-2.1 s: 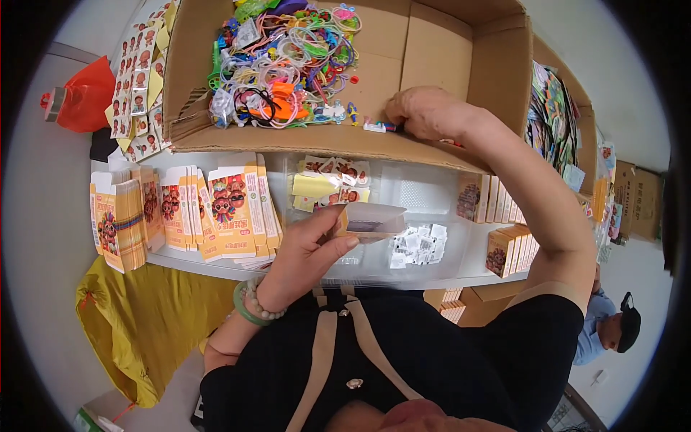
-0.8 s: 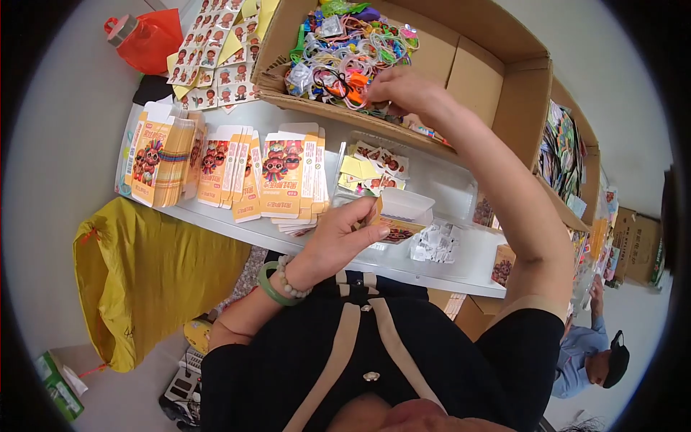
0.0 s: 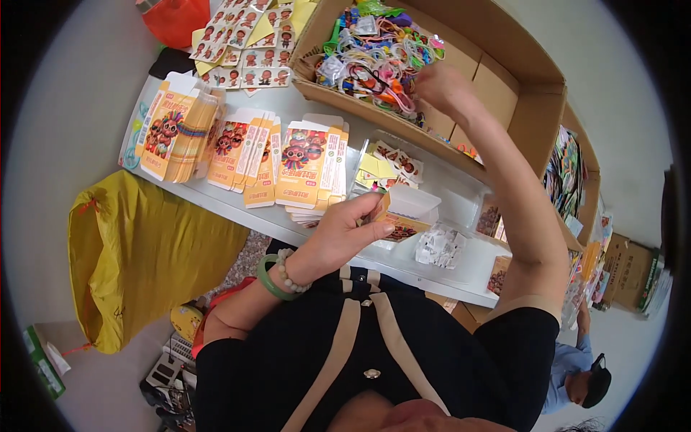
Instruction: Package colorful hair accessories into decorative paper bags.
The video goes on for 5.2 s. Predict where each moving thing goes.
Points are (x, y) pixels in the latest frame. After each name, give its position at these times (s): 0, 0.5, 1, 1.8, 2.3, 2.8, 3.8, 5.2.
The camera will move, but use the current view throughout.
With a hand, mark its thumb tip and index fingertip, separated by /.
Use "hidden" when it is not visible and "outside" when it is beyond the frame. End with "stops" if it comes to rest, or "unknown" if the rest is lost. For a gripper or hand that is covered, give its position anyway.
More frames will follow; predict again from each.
orange printed paper box: (406, 218) (405, 220) (404, 208) (403, 242) (410, 225) (411, 230) (407, 231) (400, 230)
pink hair tie: (411, 95) (385, 94) (481, 101) hidden hidden hidden hidden hidden
left hand: (391, 227)/(376, 227) (391, 230)/(378, 229) (392, 217)/(387, 215) (400, 250)/(403, 241) (393, 240)/(399, 222) (393, 244)/(399, 224) (385, 241)/(391, 225) (384, 248)/(390, 230)
right hand: (416, 94)/(417, 90) (387, 106)/(391, 103) (484, 106)/(484, 113) (423, 244)/(423, 232) (440, 251)/(445, 235) (446, 241)/(447, 239) (436, 241)/(438, 231) (433, 242)/(429, 229)

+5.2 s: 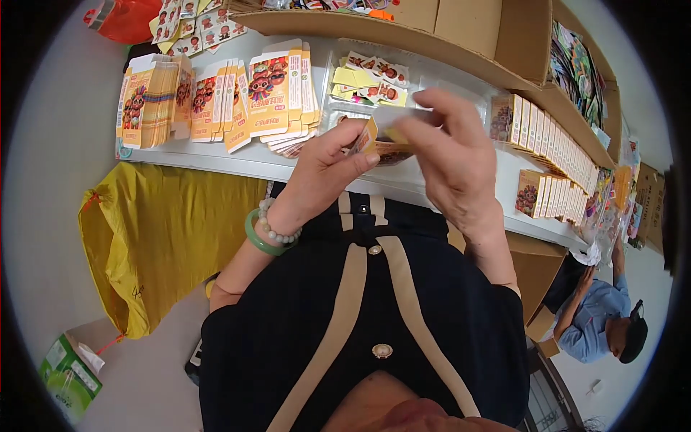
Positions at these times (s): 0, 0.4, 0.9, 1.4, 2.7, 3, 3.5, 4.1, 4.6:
orange printed paper box: (389, 138) (386, 183) (359, 205) (350, 209) (358, 207) (353, 210) (356, 214) (372, 207) (532, 192)
left hand: (373, 161)/(378, 141) (366, 187)/(378, 161) (348, 199)/(360, 190) (349, 198)/(364, 185) (355, 184)/(365, 170) (347, 189)/(359, 169) (348, 202)/(358, 179) (338, 192)/(344, 175) (354, 155)/(358, 143)
right hand: (426, 142)/(412, 123) (429, 180)/(398, 165) (383, 191)/(367, 183) (365, 187)/(359, 175) (375, 180)/(370, 171) (380, 193)/(367, 179) (386, 199)/(369, 182) (374, 205)/(363, 173) (533, 195)/(548, 181)

